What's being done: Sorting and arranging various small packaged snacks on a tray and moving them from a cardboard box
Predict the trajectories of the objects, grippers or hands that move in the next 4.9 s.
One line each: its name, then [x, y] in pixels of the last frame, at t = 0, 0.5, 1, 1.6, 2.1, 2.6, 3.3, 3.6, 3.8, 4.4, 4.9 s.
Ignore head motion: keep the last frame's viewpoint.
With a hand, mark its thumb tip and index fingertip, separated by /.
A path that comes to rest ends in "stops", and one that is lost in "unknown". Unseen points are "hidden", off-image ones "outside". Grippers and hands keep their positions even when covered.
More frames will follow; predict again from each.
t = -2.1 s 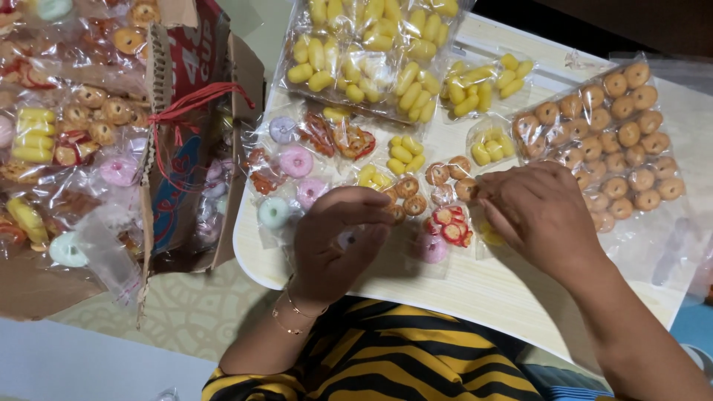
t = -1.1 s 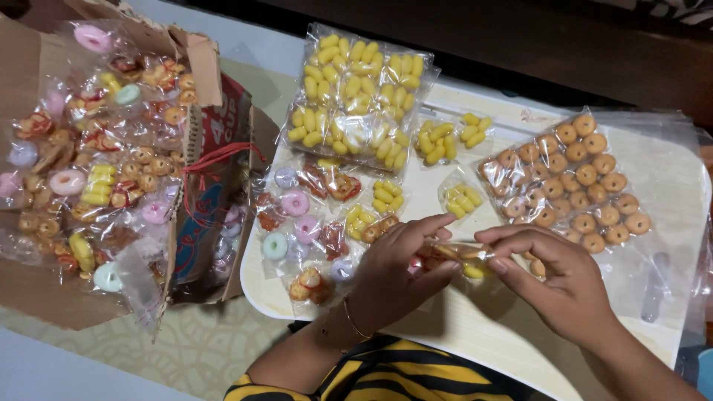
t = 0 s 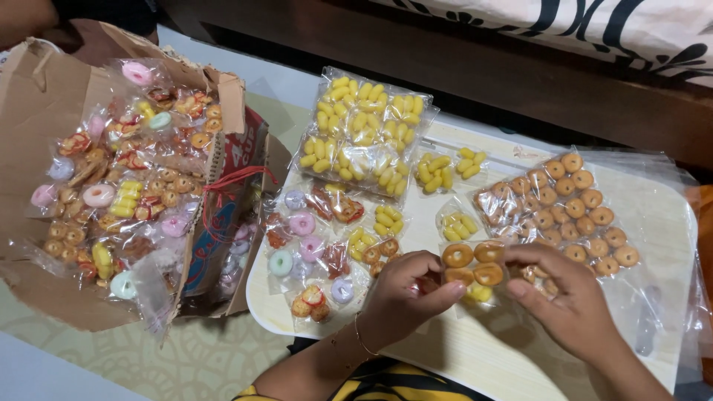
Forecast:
small packet of four brown ring biscuits: [474, 264] [430, 257] [444, 258] [476, 290] [479, 291] [481, 293] [486, 292] [489, 295] [490, 297] [495, 303] [496, 306]
left hand: [456, 287]/[441, 290] [420, 285]/[415, 282] [432, 286]/[419, 285] [463, 307]/[450, 303] [463, 300]/[454, 292] [469, 305]/[459, 294] [469, 308]/[457, 293] [470, 309]/[460, 295] [471, 310]/[461, 298] [480, 315]/[471, 305] [482, 320]/[473, 308]
right hand: [513, 278]/[502, 255] [557, 59]/[576, 63] [523, 239]/[513, 171] [496, 293]/[488, 267] [492, 300]/[486, 277] [493, 304]/[489, 281] [498, 307]/[495, 276] [499, 309]/[493, 283] [502, 308]/[498, 281] [505, 311]/[498, 292] [508, 313]/[500, 293]

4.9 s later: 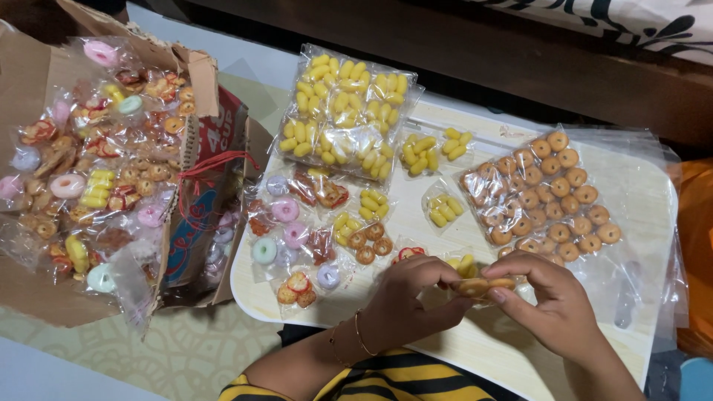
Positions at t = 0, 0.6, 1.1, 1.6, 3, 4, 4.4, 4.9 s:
small packet of four brown ring biscuits: [482, 286] [606, 339] [598, 348] [623, 344] [589, 269] [550, 263] [548, 269] [548, 276]
large clear bag of ring biscuit packets: [541, 202] [541, 202] [541, 202] [547, 200] [556, 203] [552, 205] stops
left hand: [469, 301]/[460, 289] [513, 319]/[512, 308] [545, 320]/[541, 316] [552, 298]/[563, 294] [544, 241]/[562, 211] [539, 241]/[560, 217] [541, 248]/[567, 222] [541, 264]/[572, 235]
right hand: [494, 293]/[487, 273] [628, 347]/[626, 327] [622, 349]/[619, 334] [654, 344]/[653, 335] [623, 285]/[614, 264] [540, 294]/[545, 267] [540, 288]/[539, 266] [537, 297]/[539, 266]

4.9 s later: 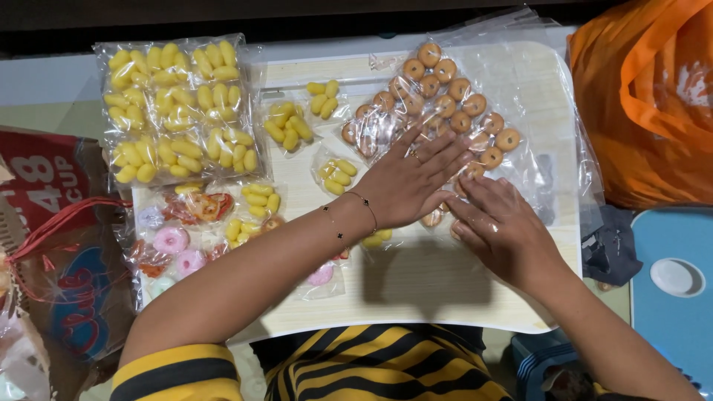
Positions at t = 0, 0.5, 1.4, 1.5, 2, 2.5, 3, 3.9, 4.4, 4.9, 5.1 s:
small packet of four brown ring biscuits: [460, 205] [472, 219] [485, 188] [482, 189] [472, 187] [466, 184] hidden hidden hidden hidden hidden
left hand: [451, 195]/[471, 155] [448, 196]/[470, 156] [453, 173]/[469, 140] [447, 177]/[466, 140] [445, 181]/[465, 144] [445, 182]/[464, 144] [443, 184]/[467, 149] [466, 180]/[495, 145] [463, 190]/[496, 160] stops
right hand: [456, 230]/[449, 198] [464, 222]/[473, 173] [514, 194]/[505, 171] [508, 194]/[505, 168] [465, 217]/[472, 182] [458, 221]/[462, 183] [445, 226]/[447, 178] [470, 222]/[486, 175] [480, 238]/[479, 205] [546, 246]/[536, 222] [555, 247]/[546, 224]

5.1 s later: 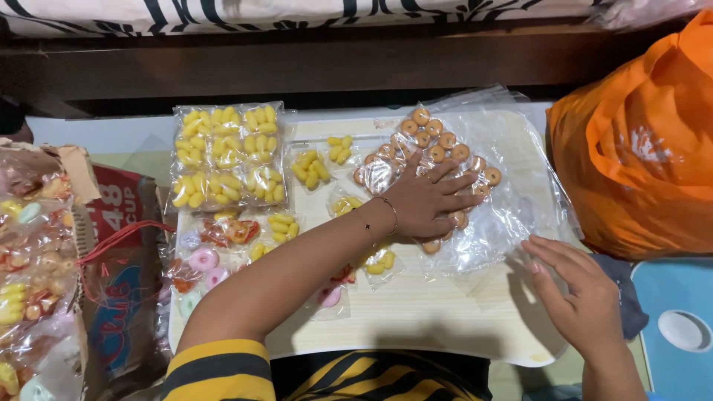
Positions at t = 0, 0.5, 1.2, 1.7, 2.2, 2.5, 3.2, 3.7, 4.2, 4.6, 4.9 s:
small packet of four brown ring biscuits: hidden hidden [288, 263] [288, 263] [288, 261] [295, 254] [398, 160] [408, 164] [394, 158] [379, 134] [364, 124]
left hand: [457, 221]/[482, 199] [429, 185]/[441, 134] [168, 281]/[167, 264] [164, 302]/[180, 282] [145, 307]/[153, 290] [209, 300]/[220, 283] [368, 196]/[384, 160] [370, 175]/[398, 155] [369, 160]/[371, 144] [347, 139]/[356, 123] [342, 132]/[344, 115]
right hand: [534, 267]/[525, 247] [542, 260]/[536, 244] [415, 246]/[405, 229] [299, 290]/[279, 265] [300, 274]/[285, 244] [302, 266]/[297, 241] [419, 240]/[432, 181] [434, 181]/[442, 145] [425, 173]/[435, 135] [429, 140]/[434, 134] [407, 136]/[409, 126]

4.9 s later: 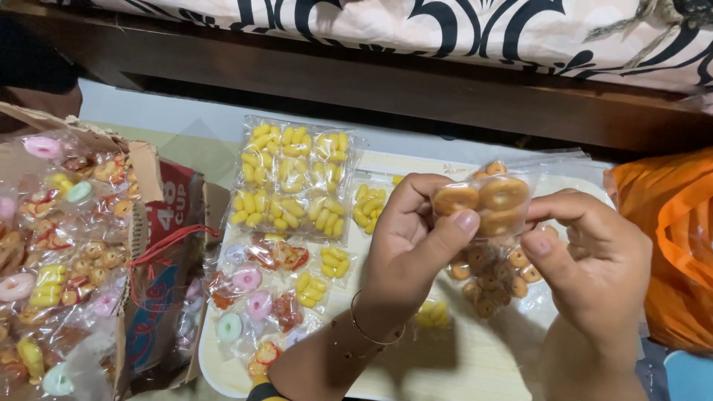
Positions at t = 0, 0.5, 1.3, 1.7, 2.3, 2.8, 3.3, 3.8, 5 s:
small packet of four brown ring biscuits: [482, 207] [490, 224] [502, 228] [500, 227] [501, 228] [505, 215] [533, 215] [521, 208] [524, 210]
left hand: [470, 223]/[467, 197] [491, 241]/[475, 212] [499, 250]/[491, 225] [500, 251]/[492, 225] [500, 249]/[493, 225] [490, 228]/[481, 207] [504, 240]/[498, 218] [491, 233]/[488, 214] [493, 236]/[488, 216]
right hand: [527, 230]/[525, 214] [538, 230]/[542, 206] [540, 228]/[546, 210] [541, 226]/[549, 209] [543, 225]/[549, 208] [549, 221]/[557, 202] [539, 230]/[543, 223] [539, 227]/[546, 215] [539, 229]/[544, 216]

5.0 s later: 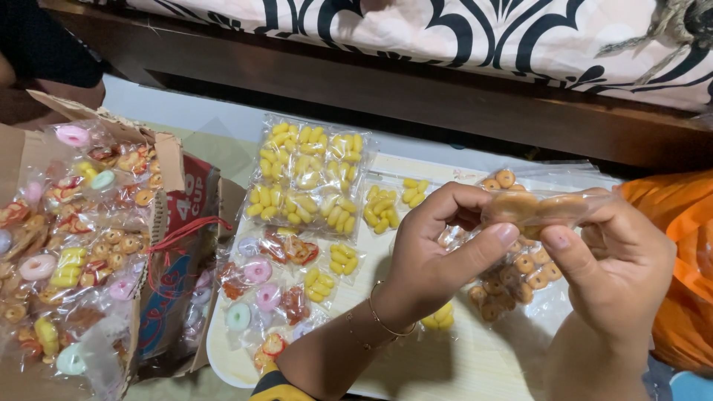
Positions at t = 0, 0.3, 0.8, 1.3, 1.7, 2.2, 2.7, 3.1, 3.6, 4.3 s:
small packet of four brown ring biscuits: [536, 209] [537, 210] [537, 210] [517, 198] [516, 204] [531, 206] [519, 213] [521, 214] [522, 215] [532, 215]
right hand: [550, 230]/[555, 218] [550, 228]/[557, 216] [557, 229]/[563, 217] [549, 233]/[554, 210] [567, 237]/[564, 207] [554, 224]/[557, 213] [550, 227]/[553, 213] [552, 224]/[560, 217] [556, 224]/[563, 217] [574, 222]/[581, 219]

